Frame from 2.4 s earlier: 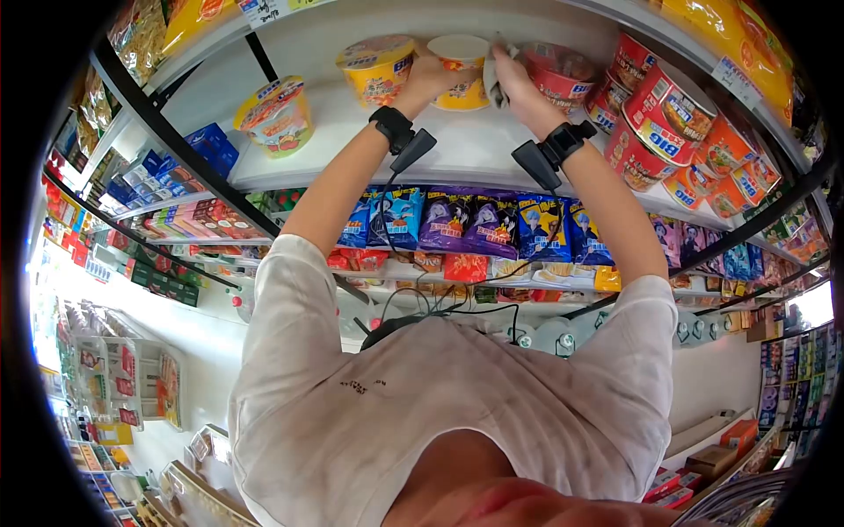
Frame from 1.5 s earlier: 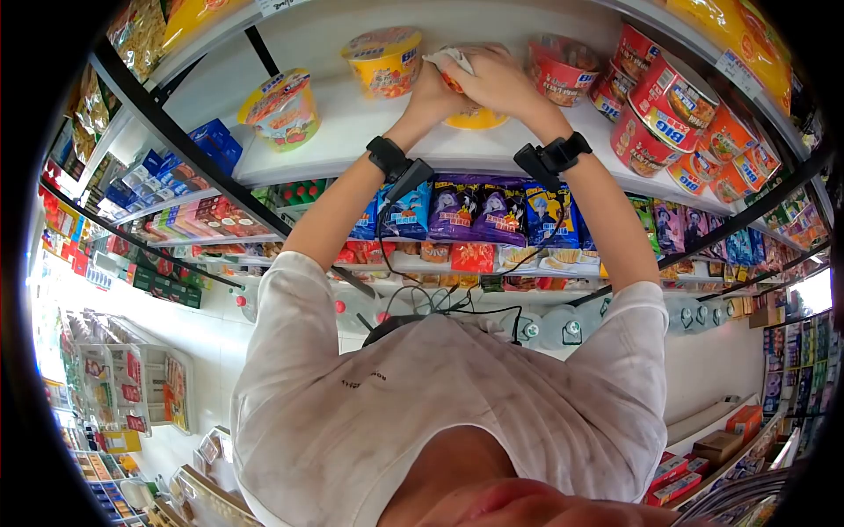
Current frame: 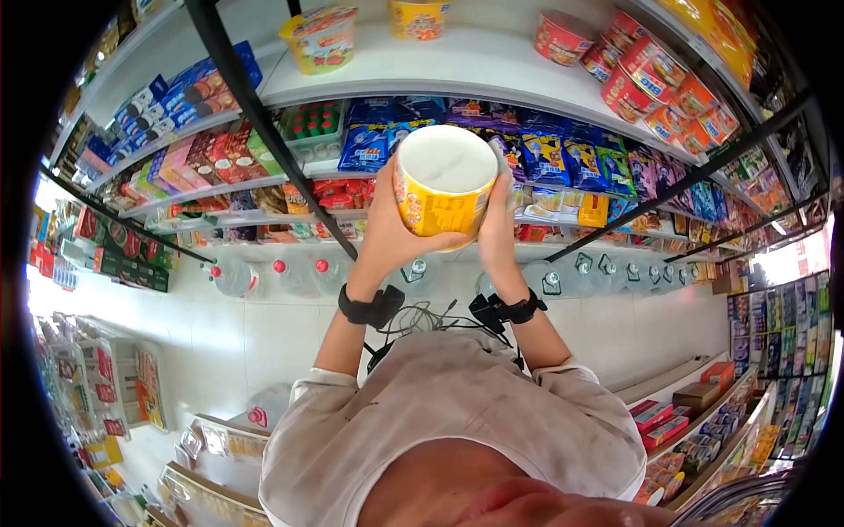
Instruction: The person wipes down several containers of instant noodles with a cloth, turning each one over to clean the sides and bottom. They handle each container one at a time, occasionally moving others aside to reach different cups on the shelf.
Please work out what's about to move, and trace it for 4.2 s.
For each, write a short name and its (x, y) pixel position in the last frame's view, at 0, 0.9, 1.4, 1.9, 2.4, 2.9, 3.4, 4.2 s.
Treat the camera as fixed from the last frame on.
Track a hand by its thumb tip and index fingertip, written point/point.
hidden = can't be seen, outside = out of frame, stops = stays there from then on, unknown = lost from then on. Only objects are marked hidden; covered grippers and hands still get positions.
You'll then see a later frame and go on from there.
yellow instant noodle cup: (446, 182) (644, 224) (644, 229) (617, 236) (559, 212) (558, 223) (615, 266) (675, 308)
grey cleaning cloth: (504, 178) (654, 252) (649, 257) (636, 262) (587, 240) (586, 265) (641, 288) hidden
left hand: (460, 234)/(405, 149) (642, 262)/(641, 190) (639, 234)/(632, 180) (615, 263)/(607, 191) (556, 259)/(539, 161) (529, 265)/(532, 165) (620, 296)/(619, 230) (659, 332)/(666, 278)
right hand: (506, 175)/(482, 154) (675, 242)/(654, 216) (670, 238)/(655, 218) (658, 232)/(638, 207) (608, 228)/(588, 203) (619, 248)/(597, 221) (664, 281)/(643, 256) (696, 327)/(690, 305)

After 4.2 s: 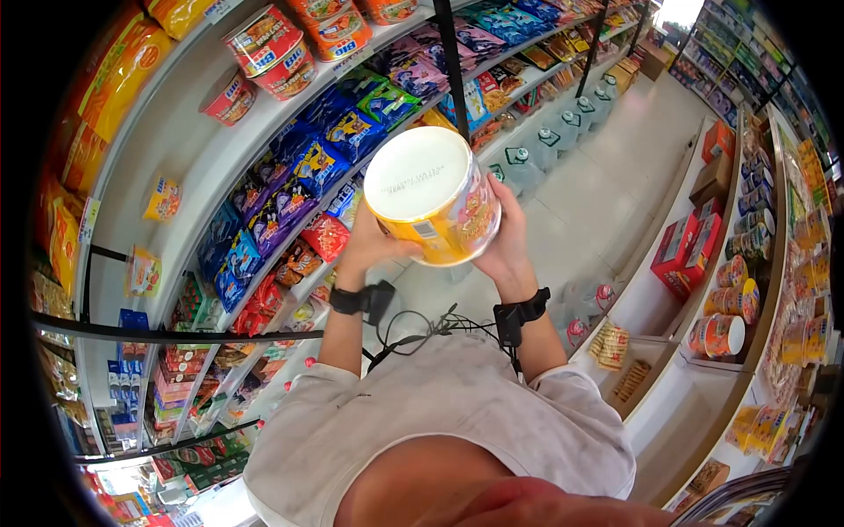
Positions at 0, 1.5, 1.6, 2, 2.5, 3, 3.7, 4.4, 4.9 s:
yellow instant noodle cup: (433, 195) (428, 224) (496, 204) (657, 215) (692, 207) (656, 105) (711, 141) (754, 208) (761, 186)
grey cleaning cloth: hidden (519, 201) (580, 230) (664, 277) (704, 260) (691, 155) (743, 189) (766, 251) (767, 225)
left hand: (420, 246)/(403, 176) (381, 253)/(415, 167) (451, 216)/(479, 156) (645, 269)/(643, 165) (664, 191)/(664, 167) (651, 105)/(650, 92) (703, 111)/(718, 144) (757, 186)/(755, 200) (747, 172)/(762, 181)
right hand: (500, 175)/(460, 165) (517, 205)/(499, 187) (589, 217)/(567, 195) (697, 273)/(674, 228) (729, 268)/(722, 231) (692, 144)/(685, 139) (744, 186)/(746, 189) (777, 244)/(769, 234) (768, 210)/(766, 226)

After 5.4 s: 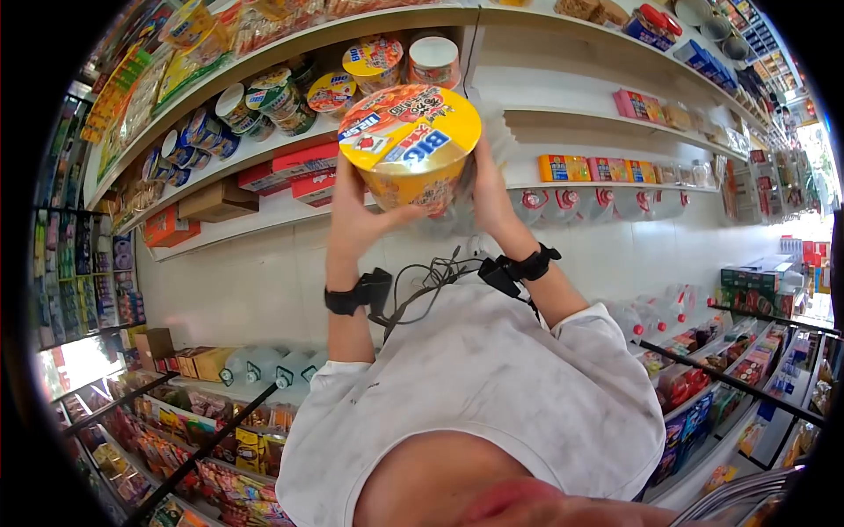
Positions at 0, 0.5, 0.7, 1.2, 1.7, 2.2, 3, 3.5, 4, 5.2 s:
yellow instant noodle cup: (410, 148) (542, 94) (544, 65) (548, 99) (522, 84) (587, 45) outside outside outside hidden
grey cleaning cloth: (485, 152) (558, 124) (579, 118) (603, 77) (588, 79) (622, 33) outside (597, 11) (528, 130) (629, 403)
left hand: (421, 208)/(369, 137) (564, 134)/(522, 76) (578, 106)/(537, 60) (570, 135)/(515, 83) (559, 136)/(488, 63) (594, 46)/outside outside outside (494, 403)/(489, 388) (735, 411)/(729, 415)
right hand: (481, 132)/(451, 127) (581, 89)/(554, 74) (588, 87)/(560, 81) (618, 77)/(585, 66) (600, 77)/(558, 68) (629, 43)/(600, 30) outside (608, 15)/(586, 7) (537, 101)/(516, 110) (626, 413)/(618, 422)

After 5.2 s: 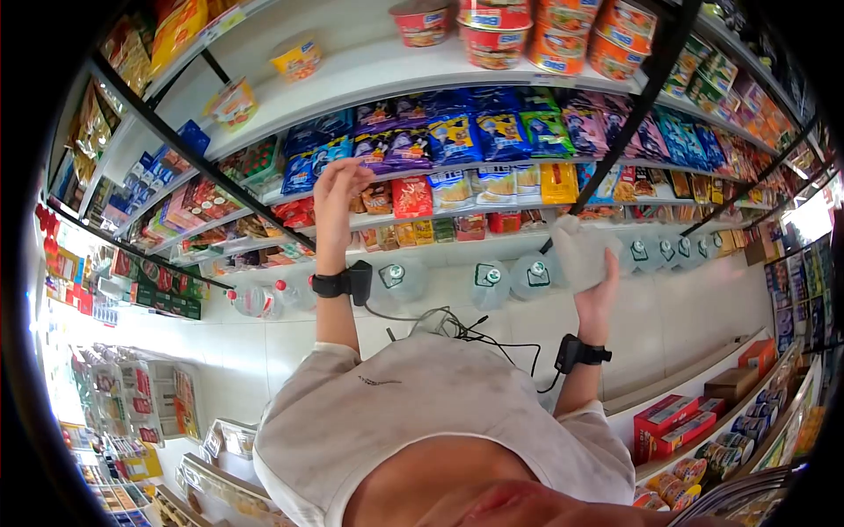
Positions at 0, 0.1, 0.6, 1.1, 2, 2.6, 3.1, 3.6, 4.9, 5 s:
yellow instant noodle cup: (298, 58) (298, 58) (298, 58) (298, 56) (318, 71) (334, 90) (316, 133) (346, 155) (473, 198) (450, 177)
grey cleaning cloth: (580, 253) (544, 228) (334, 94) (326, 69) (350, 28) (373, 85) (323, 99) (374, 111) (531, 195) (522, 193)
left hand: (350, 165)/(359, 162) (319, 155)/(328, 152) (245, 105)/(254, 96) (269, 55)/(277, 55) (323, 96)/(285, 70) (305, 130)/(272, 89) (251, 152)/(260, 128) (288, 189)/(295, 139) (453, 247)/(428, 151) (442, 227)/(399, 141)
right hand: (610, 251)/(594, 235) (569, 222)/(556, 211) (337, 77)/(341, 73) (327, 44)/(318, 55) (349, 25)/(332, 31) (358, 92)/(364, 78) (316, 109)/(312, 101) (368, 125)/(368, 115) (532, 199)/(527, 181) (508, 202)/(505, 182)

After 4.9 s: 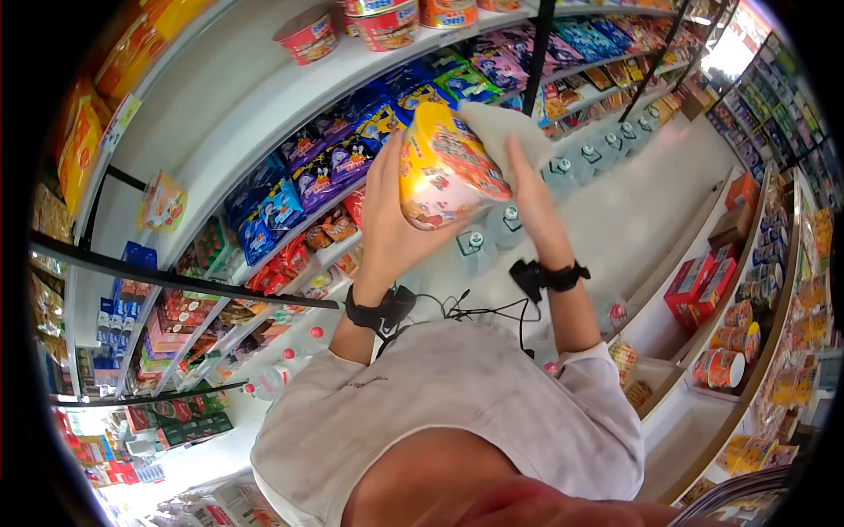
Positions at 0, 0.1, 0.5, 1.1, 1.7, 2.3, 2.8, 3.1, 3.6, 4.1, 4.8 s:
yellow instant noodle cup: (448, 166) (412, 158) (366, 175) (345, 191) (462, 153) (554, 156) (521, 138) (461, 108) (437, 166) (488, 167) (697, 249)
grey cleaning cloth: (508, 136) (496, 138) (451, 156) (404, 200) (497, 176) (630, 199) (516, 180) (559, 147) (479, 141) (568, 193) (728, 296)
left hand: (465, 214)/(403, 133) (445, 201)/(363, 140) (375, 205)/(342, 166) (350, 211)/(336, 174) (417, 141)/(474, 137) (524, 133)/(565, 137) (481, 122)/(522, 130) (429, 112)/(457, 102) (376, 172)/(419, 130) (468, 190)/(478, 152) (689, 270)/(688, 213)
right hand: (514, 137)/(495, 126) (491, 151)/(472, 137) (427, 153)/(412, 151) (375, 206)/(392, 182) (472, 184)/(498, 139) (617, 200)/(634, 177) (529, 217)/(515, 178) (580, 154)/(563, 136) (503, 167)/(484, 145) (551, 186)/(547, 170) (724, 290)/(709, 262)

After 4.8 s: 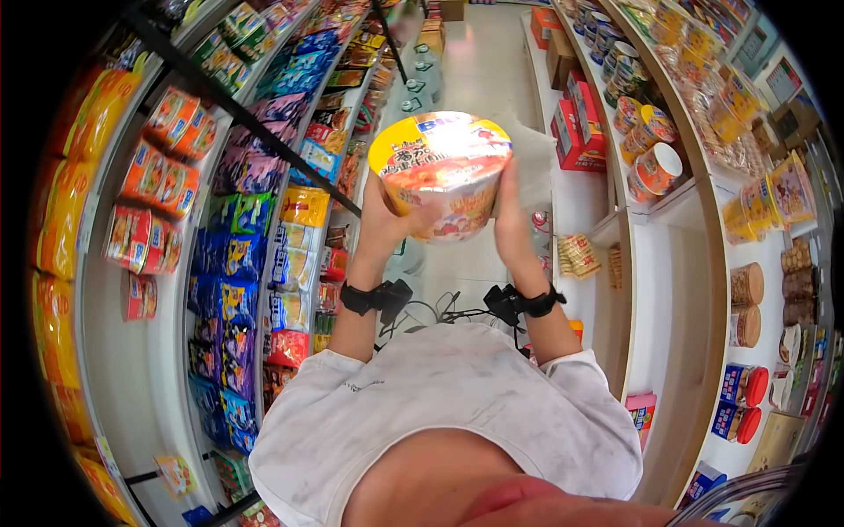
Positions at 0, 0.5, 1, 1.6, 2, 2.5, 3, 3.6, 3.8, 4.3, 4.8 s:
yellow instant noodle cup: (440, 173) (392, 91) (377, 72) (550, 45) (574, 23) outside outside outside outside outside outside
grey cleaning cloth: (530, 161) (449, 166) (489, 91) (610, 98) (614, 99) (542, 4) outside (615, 7) (625, 9) outside outside
left hand: (439, 209)/(405, 155) (420, 165)/(391, 106) (375, 135)/(403, 89) (506, 91)/(540, 62) (566, 71)/(567, 37) outside outside outside outside outside (636, 2)/outside
right hand: (509, 168)/(482, 156) (478, 119)/(442, 112) (475, 97)/(465, 92) (613, 101)/(594, 89) (610, 98)/(609, 96) (538, 0)/(533, 3) outside (615, 3)/(604, 2) (622, 1)/(623, 6) outside outside

